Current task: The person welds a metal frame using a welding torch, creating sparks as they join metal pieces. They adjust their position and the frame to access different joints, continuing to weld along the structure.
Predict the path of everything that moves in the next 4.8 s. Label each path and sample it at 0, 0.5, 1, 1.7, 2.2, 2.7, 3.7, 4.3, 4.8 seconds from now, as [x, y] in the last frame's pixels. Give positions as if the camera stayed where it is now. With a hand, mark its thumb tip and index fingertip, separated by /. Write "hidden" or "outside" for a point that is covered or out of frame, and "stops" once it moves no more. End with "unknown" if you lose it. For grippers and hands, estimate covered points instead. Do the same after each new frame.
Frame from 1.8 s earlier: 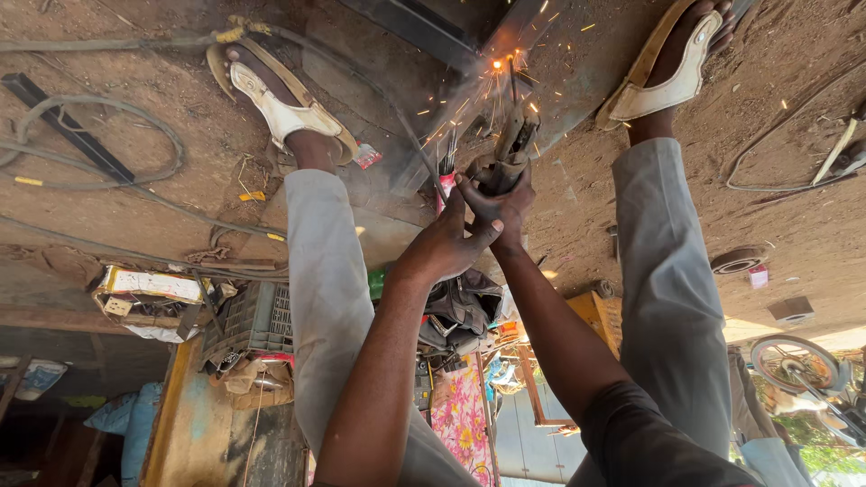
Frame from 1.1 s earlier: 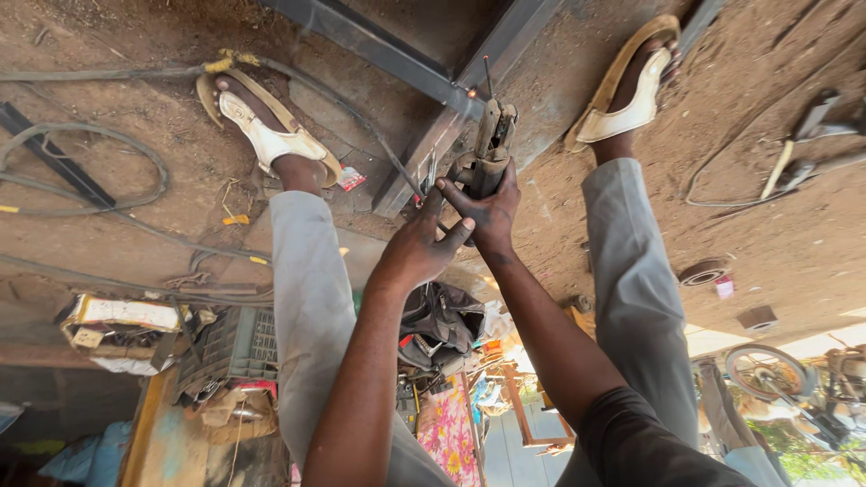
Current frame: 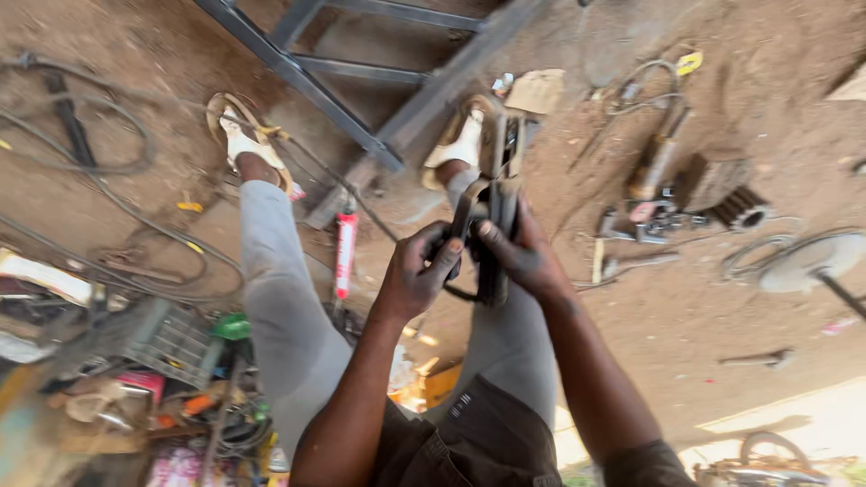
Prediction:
welding electrode holder with cable: [495, 206] [564, 282] [495, 197] [633, 100] [642, 96] [628, 103] [629, 105] [627, 101] [625, 99]
left hand: [461, 244]/[459, 254] [522, 326]/[521, 305] [502, 230]/[509, 215] [602, 138]/[595, 118] [616, 139]/[609, 116] [602, 140]/[595, 118] [600, 137]/[592, 119] stops
right hand: [481, 228]/[487, 197] [538, 314]/[550, 261] [503, 239]/[498, 181] [597, 124]/[647, 66] [609, 121]/[646, 69] [596, 126]/[626, 89] [595, 126]/[623, 97] [594, 124]/[620, 100] [592, 123]/[623, 92]

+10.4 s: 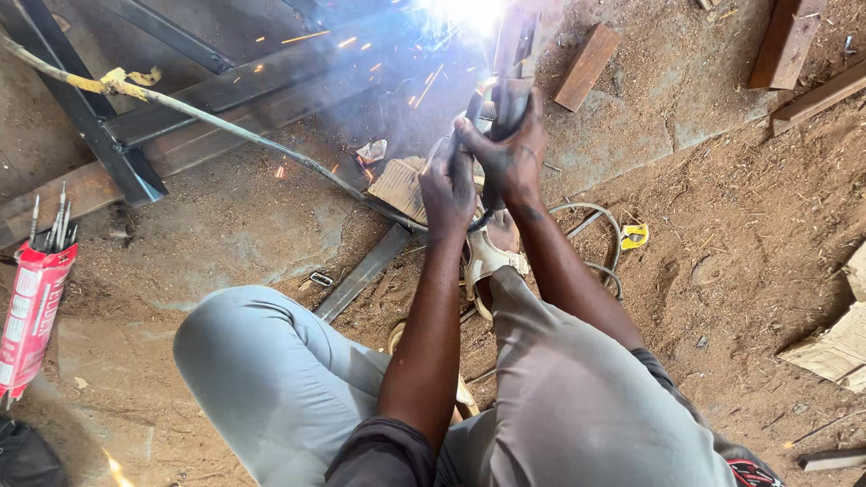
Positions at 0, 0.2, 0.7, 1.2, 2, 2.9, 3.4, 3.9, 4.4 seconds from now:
welding electrode holder with cable: [510, 97] [513, 95] [508, 94] [506, 110] [388, 58] [404, 37] [404, 36] outside outside
left hand: [462, 139]/[460, 120] [466, 137]/[464, 121] [463, 140]/[457, 123] [452, 141]/[452, 119] [396, 94]/[371, 67] [397, 44]/[390, 32] [398, 38]/[402, 28] outside outside
right hand: [459, 122]/[506, 96] [464, 121]/[509, 92] [457, 120]/[536, 85] [461, 134]/[518, 94] [414, 93]/[412, 48] [414, 56]/[427, 19] [408, 57]/[420, 18] [380, 26]/outside outside

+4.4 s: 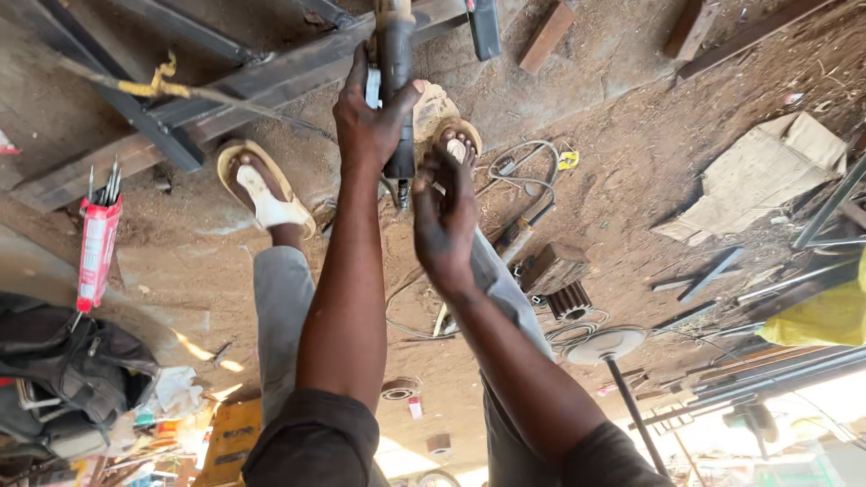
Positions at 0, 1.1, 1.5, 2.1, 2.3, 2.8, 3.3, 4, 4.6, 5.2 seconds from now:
welding electrode holder with cable: [395, 61] [420, 60] [414, 62] [419, 57] [418, 54] [422, 56] [417, 52] [423, 56] [422, 51] [390, 56]
left hand: [420, 89]/[358, 46] [442, 72]/[385, 16] [436, 74]/[385, 26] [442, 74]/[386, 24] [438, 76]/[380, 32] [442, 77]/[387, 30] [441, 77]/[379, 33] [446, 77]/[389, 38] [445, 74]/[390, 24] [414, 82]/[360, 44]
right hand: [423, 177]/[443, 142] [447, 168]/[458, 144] [434, 171]/[442, 144] [428, 168]/[435, 143] [427, 167]/[433, 144] [424, 164]/[431, 143] [423, 165]/[431, 143] [422, 164]/[425, 143] stops

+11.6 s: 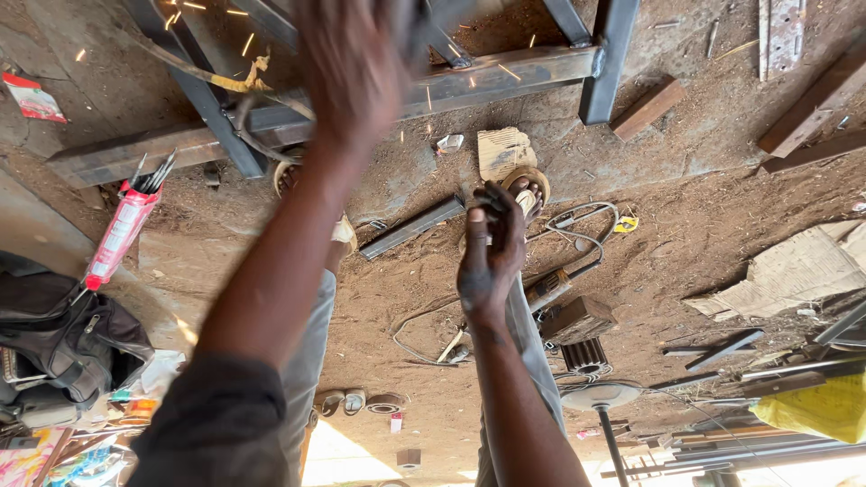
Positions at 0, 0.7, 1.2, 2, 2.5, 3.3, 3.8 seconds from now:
welding electrode holder with cable: hidden [512, 190] [516, 96] [425, 249] [428, 235] [446, 241] [462, 240]
thin welding rod: hidden hidden hidden [212, 137] [239, 127] [317, 102] hidden
right hand: [483, 211]/[493, 185] [494, 210]/[512, 187] [508, 128]/[534, 105] [404, 267]/[419, 248] [422, 263]/[422, 246] [440, 279]/[437, 270] [441, 281]/[436, 256]

